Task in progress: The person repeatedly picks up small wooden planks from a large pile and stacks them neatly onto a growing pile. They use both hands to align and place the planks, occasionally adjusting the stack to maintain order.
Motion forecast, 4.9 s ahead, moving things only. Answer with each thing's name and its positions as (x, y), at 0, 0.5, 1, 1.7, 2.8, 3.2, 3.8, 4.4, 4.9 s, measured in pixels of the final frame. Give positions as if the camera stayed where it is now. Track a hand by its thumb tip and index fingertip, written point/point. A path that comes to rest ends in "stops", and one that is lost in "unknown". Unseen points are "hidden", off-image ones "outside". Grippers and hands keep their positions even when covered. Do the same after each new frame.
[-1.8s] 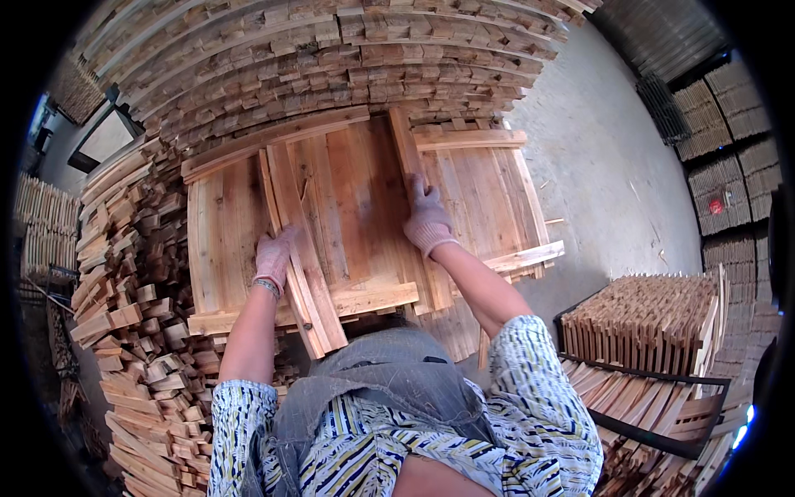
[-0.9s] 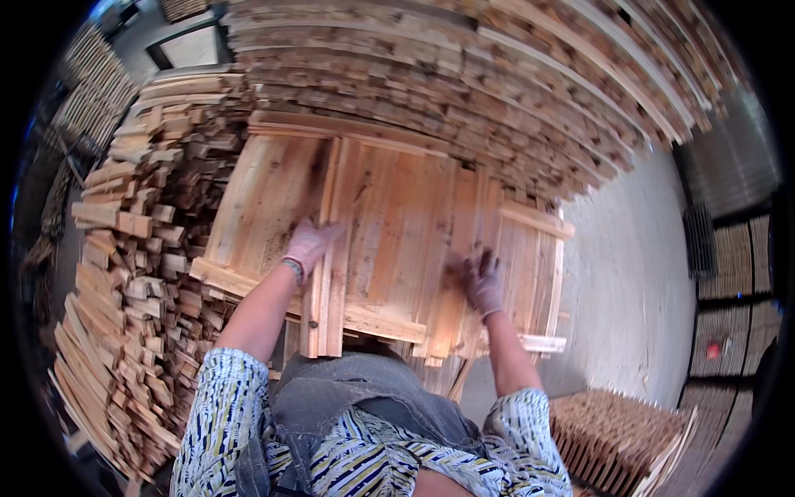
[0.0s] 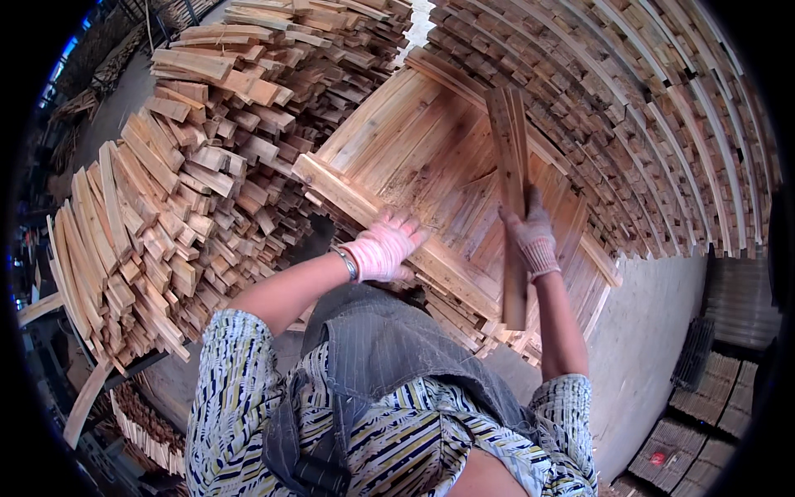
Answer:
small bunch of wooden planks: (514, 199) (506, 205) (568, 300) (561, 281) hidden hidden hidden hidden hidden
left hand: (408, 273)/(422, 230) (411, 256)/(416, 229) (397, 246)/(411, 215) (397, 246)/(409, 217) (196, 297)/(173, 301) (129, 377)/(137, 360) (107, 348)/(108, 351) (94, 309)/(83, 322) (101, 328)/(102, 319)
right hand: (501, 207)/(532, 185) (497, 223)/(521, 207) (577, 291)/(573, 291) (568, 284)/(585, 266) (315, 238)/(313, 216) (109, 265)/(112, 240) (63, 277)/(72, 238) (55, 236)/(73, 218) (72, 255)/(81, 205)

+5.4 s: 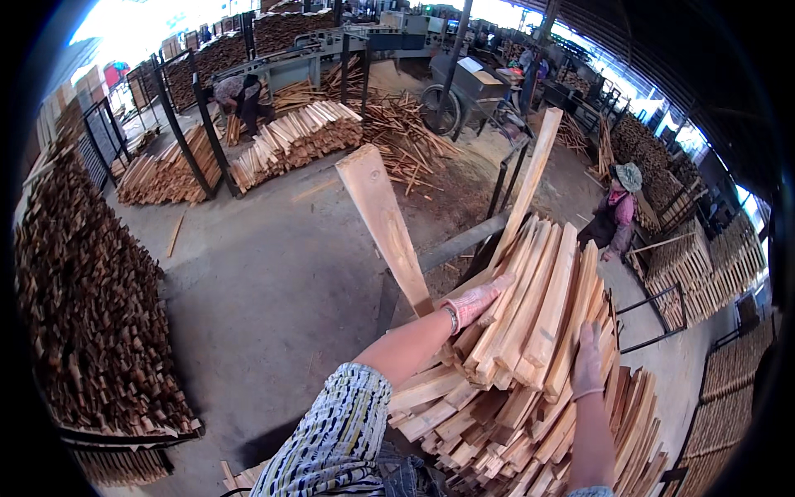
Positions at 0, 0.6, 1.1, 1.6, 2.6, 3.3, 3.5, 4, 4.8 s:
large bundle of wooden planks: (537, 308) (536, 304) (531, 319) (488, 370) (454, 414) (439, 418) (443, 417) (493, 462) outside
left hand: (509, 277)/(509, 286) (514, 289)/(508, 294) (500, 308)/(495, 314) (436, 356)/(428, 362) (399, 398)/(409, 401) (354, 384)/(384, 383) (356, 390)/(381, 387) (381, 415)/(400, 380) outside
right hand: (582, 322)/(590, 320) (559, 334)/(581, 323) (548, 350)/(570, 337) (511, 430)/(530, 416) (466, 478)/(445, 464) (468, 476)/(443, 456) (469, 475)/(444, 451) outside unknown

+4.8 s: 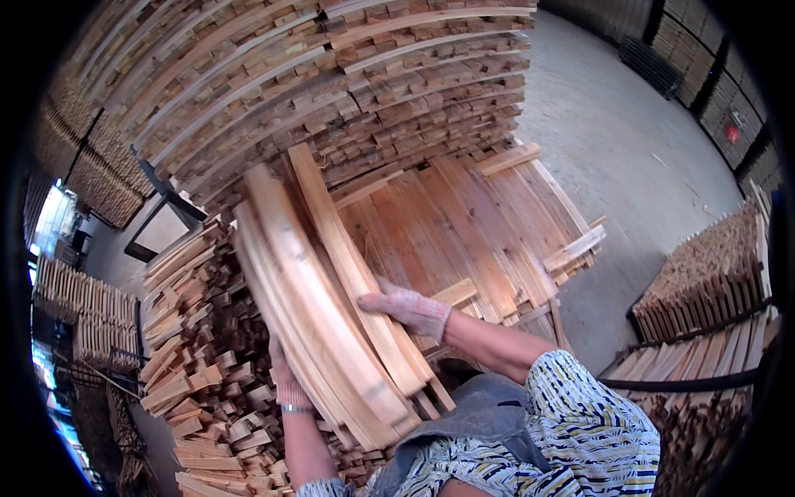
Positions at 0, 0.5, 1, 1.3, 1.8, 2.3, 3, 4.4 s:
large bundle of wooden planks: (329, 304) (352, 292) (363, 292) (347, 298) (362, 297) (364, 291) (360, 300) (350, 293)
small bunch of wooden planks: hidden hidden (415, 264) (446, 259) (511, 164) (501, 146) (535, 210) (543, 197)
left hand: (275, 335)/(298, 320) (315, 291)/(291, 294) (324, 292)/(289, 290) (321, 293)/(286, 293) (315, 294)/(282, 290) (316, 298)/(281, 293) (302, 307)/(276, 301) (292, 305)/(267, 299)
right hand: (357, 298)/(356, 284) (376, 267)/(407, 251) (397, 268)/(422, 240) (434, 253)/(436, 246) (508, 165)/(498, 117) (477, 222)/(505, 169) (530, 227)/(543, 192) (530, 201)/(536, 183)

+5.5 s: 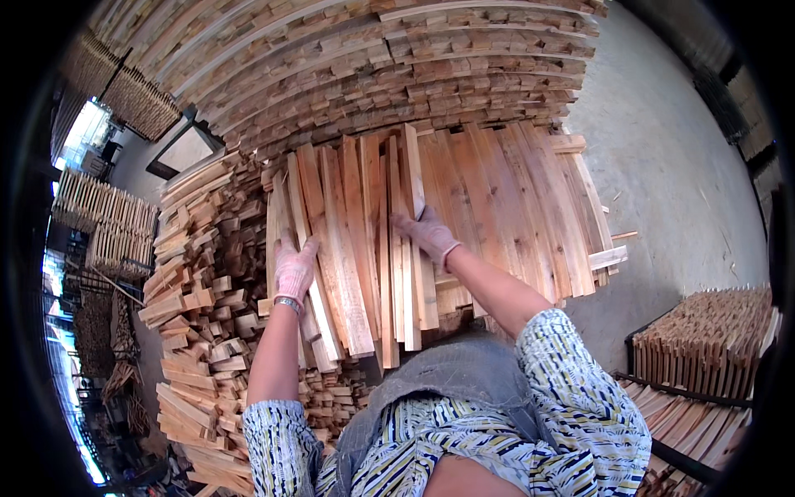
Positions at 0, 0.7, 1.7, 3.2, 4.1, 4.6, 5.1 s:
large bundle of wooden planks: (348, 248) (334, 252) (324, 263) (318, 244) (310, 245) (314, 245) (330, 252)
small bunch of wooden planks: (414, 230) (409, 239) (552, 97) (583, 207) (574, 205) (580, 208) (580, 202)
left hand: (314, 238)/(283, 229) (318, 241)/(287, 232) (326, 234)/(301, 230) (282, 243)/(265, 233) (278, 244)/(258, 236) (287, 246)/(271, 236) (311, 240)/(283, 232)
right hand: (391, 227)/(416, 217) (409, 215)/(400, 221) (553, 134)/(545, 123) (574, 189)/(568, 183) (566, 193)/(574, 181) (582, 185)/(590, 167) (441, 197)/(449, 186)

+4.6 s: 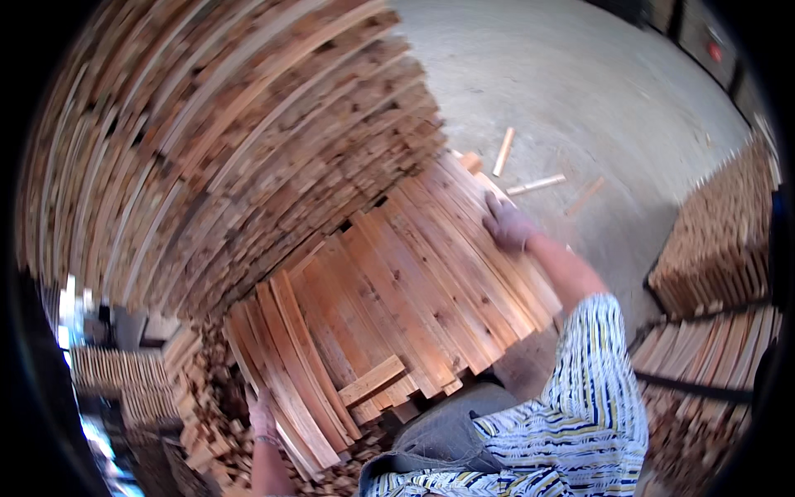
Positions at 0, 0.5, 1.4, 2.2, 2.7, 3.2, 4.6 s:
large bundle of wooden planks: (286, 375) (294, 381) (296, 378) (309, 369) (302, 371) stops
small bunch of wooden planks: hidden (319, 350) (339, 336) (438, 257) (511, 215) (519, 199) (519, 199)
left hand: (262, 387)/(250, 380) (273, 380)/(254, 377) (269, 378)/(259, 377) (257, 379)/(257, 374) (255, 388)/(255, 382) (263, 383)/(262, 380) (270, 372)/(260, 372)
right hand: (492, 208)/(494, 181) (353, 304)/(364, 282) (325, 341)/(334, 327) (459, 279)/(450, 255) (508, 211)/(508, 199) (372, 296)/(384, 263) (429, 313)/(429, 278)

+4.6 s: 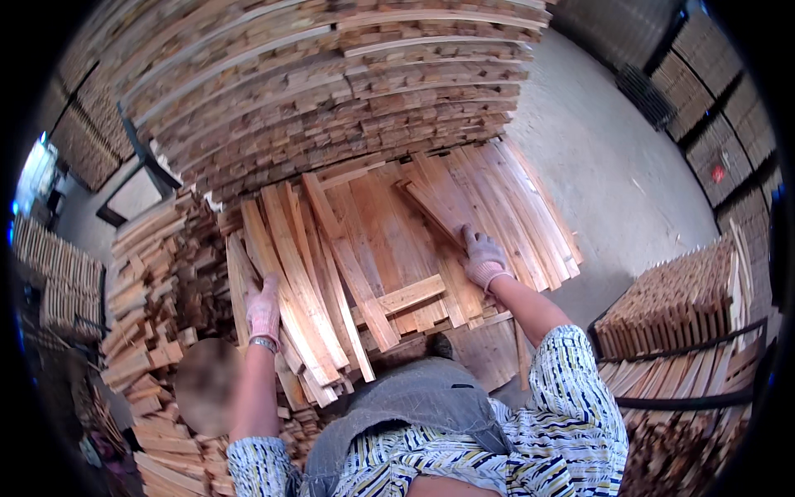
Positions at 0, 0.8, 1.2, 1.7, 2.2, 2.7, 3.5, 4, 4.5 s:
large bundle of wooden planks: (304, 288) (294, 284) (291, 282) (295, 276) (302, 283) (302, 288) (296, 288) (288, 281) (298, 294)
pair of narrow wooden planks: (450, 230) (521, 339) (499, 309) (509, 306) (570, 204) (458, 211) (438, 173) (452, 165) (449, 163)
left hand: (271, 273)/(248, 276) (256, 270)/(251, 269) (248, 271)/(252, 271) (256, 266)/(261, 269) (256, 273)/(252, 270) (269, 277)/(253, 279) (256, 295)/(245, 290) (244, 295)/(236, 293) (261, 282)/(250, 284)
right hand: (460, 257)/(468, 227) (521, 322)/(513, 320) (509, 298)/(491, 302) (506, 291)/(506, 310) (516, 217)/(530, 210) (486, 244)/(493, 220) (459, 176)/(450, 169) (457, 162)/(448, 158) (408, 202)/(404, 174)

